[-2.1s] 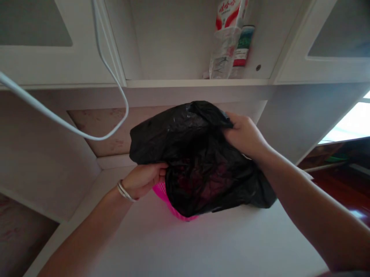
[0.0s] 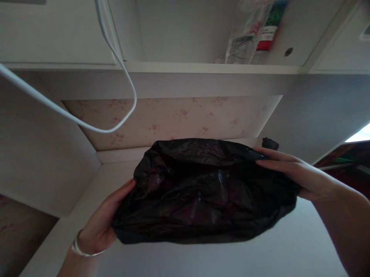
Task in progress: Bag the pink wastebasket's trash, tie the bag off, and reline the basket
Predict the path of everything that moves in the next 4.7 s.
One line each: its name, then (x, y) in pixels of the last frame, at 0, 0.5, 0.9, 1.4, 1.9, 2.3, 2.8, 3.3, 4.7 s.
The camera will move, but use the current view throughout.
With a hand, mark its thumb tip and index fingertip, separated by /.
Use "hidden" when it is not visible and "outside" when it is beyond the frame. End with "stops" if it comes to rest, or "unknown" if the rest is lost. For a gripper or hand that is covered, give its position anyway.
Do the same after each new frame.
empty black trash bag: (203, 192) (197, 185) (198, 180) (196, 181) (198, 185) (196, 187) (190, 187) (190, 192) (185, 200)
left hand: (143, 184)/(150, 175) (146, 174)/(151, 169) (155, 162)/(159, 161) (162, 156)/(168, 158) unknown
right hand: (253, 160)/(241, 149) (252, 177)/(235, 156) (227, 155)/(223, 153) (218, 150)/(216, 148) (217, 156)/(217, 155) (208, 154)/(202, 153) (200, 176)/(190, 171) (242, 191)/(219, 199) (207, 158)/(207, 144)

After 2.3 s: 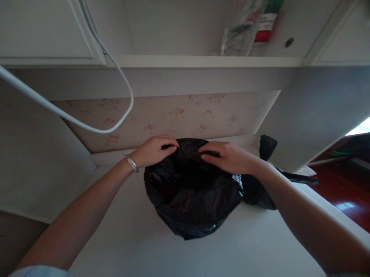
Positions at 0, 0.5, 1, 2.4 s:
empty black trash bag: (193, 191) (187, 191) (187, 196) (182, 204)
left hand: (175, 148)/(178, 149) (177, 169)/(175, 167) (173, 171)/(171, 177) unknown
right hand: (204, 155)/(198, 154) (196, 180)/(186, 174) (240, 194)/(216, 202) (204, 159)/(204, 143)

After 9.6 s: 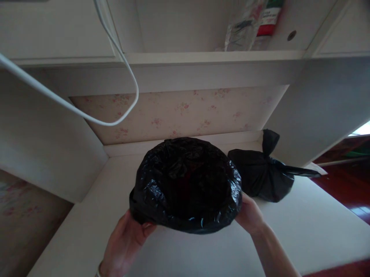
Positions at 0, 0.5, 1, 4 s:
empty black trash bag: (187, 186) (191, 189) (190, 190) (50, 206)
left hand: (136, 211)/(139, 201) (140, 215)/(136, 207) (145, 242)/(151, 240) unknown
right hand: (231, 192)/(230, 192) (255, 185)/(253, 167) (247, 204)/(245, 190) outside

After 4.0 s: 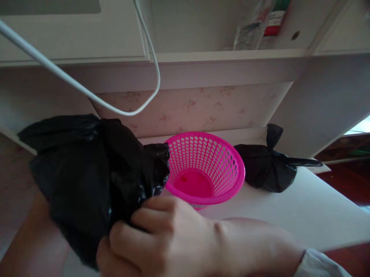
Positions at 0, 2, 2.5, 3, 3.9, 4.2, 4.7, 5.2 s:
empty black trash bag: (95, 177) (107, 191) (104, 180) stops
tied full black trash bag: (268, 167) (266, 162) (259, 152) (248, 137) (203, 170) stops
right hand: (117, 250)/(116, 247) (280, 151)/(276, 152) unknown

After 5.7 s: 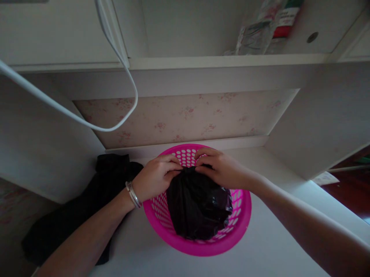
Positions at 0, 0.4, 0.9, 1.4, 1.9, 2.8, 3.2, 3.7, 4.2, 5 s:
tied full black trash bag: (198, 204) (201, 202) (202, 201) (198, 203) (197, 202) (196, 205) (196, 201) (195, 207) (186, 206) (201, 204)
left hand: (180, 170)/(187, 172) (186, 173)/(194, 173) (190, 171)/(190, 173) (188, 175)/(189, 177) (186, 175)/(189, 180) (183, 171)/(185, 176) (177, 171)/(178, 176) (182, 169)/(184, 174) (174, 164)/(177, 168) (191, 182)/(189, 176)
right hand: (196, 169)/(195, 171) (196, 164)/(195, 168) (204, 159)/(198, 161) (199, 170)/(200, 176) (198, 161)/(194, 159) (194, 173)/(196, 177) (208, 155)/(209, 162) (194, 172)/(192, 177) (202, 216)/(202, 231) (192, 162)/(192, 166)

